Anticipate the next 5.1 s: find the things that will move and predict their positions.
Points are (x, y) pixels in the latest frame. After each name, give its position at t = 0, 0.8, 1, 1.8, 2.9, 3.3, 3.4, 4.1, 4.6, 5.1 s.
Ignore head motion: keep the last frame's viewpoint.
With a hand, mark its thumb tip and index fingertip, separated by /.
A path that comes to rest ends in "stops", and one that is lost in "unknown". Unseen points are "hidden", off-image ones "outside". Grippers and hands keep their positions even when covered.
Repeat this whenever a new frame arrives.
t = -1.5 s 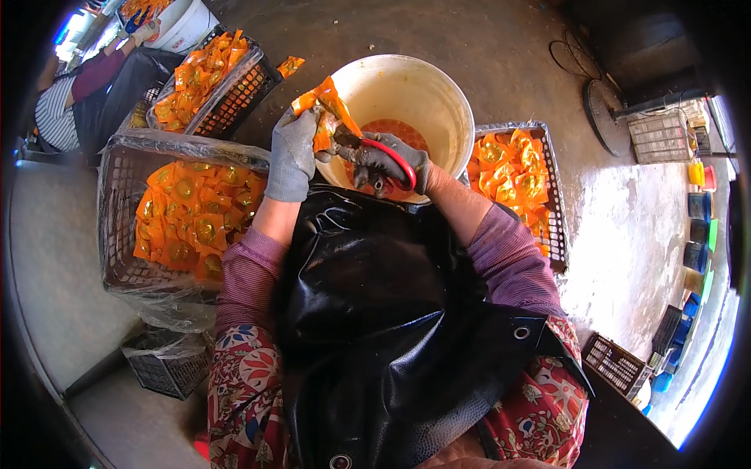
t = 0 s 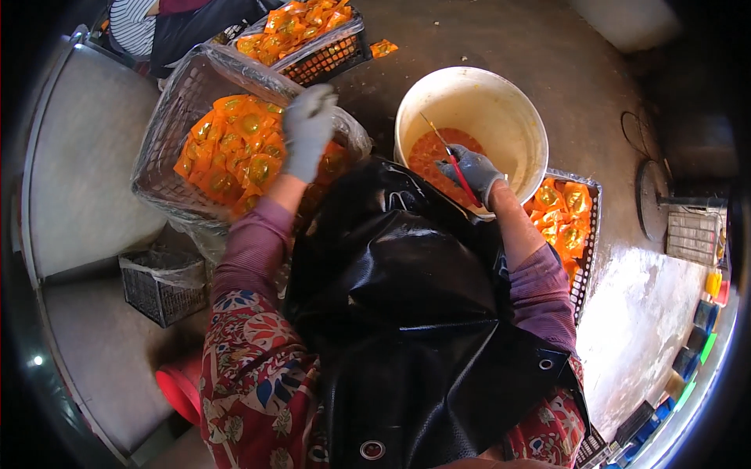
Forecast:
red-handled scissors: (451, 156) (458, 128) (461, 128) (456, 149) (452, 146) (450, 145) (449, 146) (457, 146) (467, 152) (456, 150)
orange plastic packet: hidden (357, 117) (436, 150) (417, 112) (430, 121) (433, 117) (432, 118) (434, 115) (405, 94) (401, 95)
left hand: (330, 98)/(330, 90) (343, 95)/(341, 100) (428, 117)/(431, 117) (403, 79)/(395, 92) (418, 105)/(418, 106) (425, 102)/(428, 105) (425, 102)/(427, 106) (430, 106)/(433, 108) (403, 89)/(405, 97) (397, 88)/(405, 98)
right hand: (435, 165)/(444, 153) (443, 132)/(437, 122) (436, 130)/(436, 120) (442, 154)/(442, 137) (443, 153)/(434, 146) (436, 153)/(431, 146) (436, 154)/(430, 147) (448, 142)/(432, 161) (448, 160)/(446, 148) (440, 159)/(444, 150)

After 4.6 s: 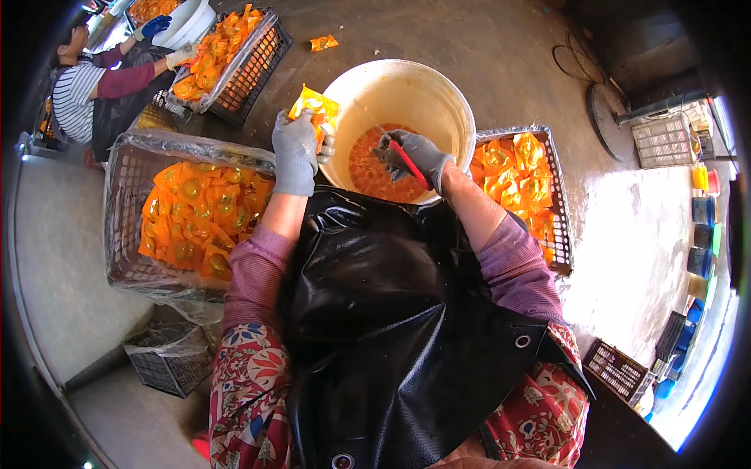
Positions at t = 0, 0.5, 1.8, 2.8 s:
red-handled scissors: (394, 145) (383, 148) (381, 165) (378, 126)
left hand: (311, 109)/(316, 116) (303, 110)/(315, 116) (219, 150)/(216, 149) (274, 117)/(285, 113)
right hand: (377, 160)/(373, 149) (369, 163)/(372, 152) (374, 174)/(380, 162) (359, 136)/(360, 108)

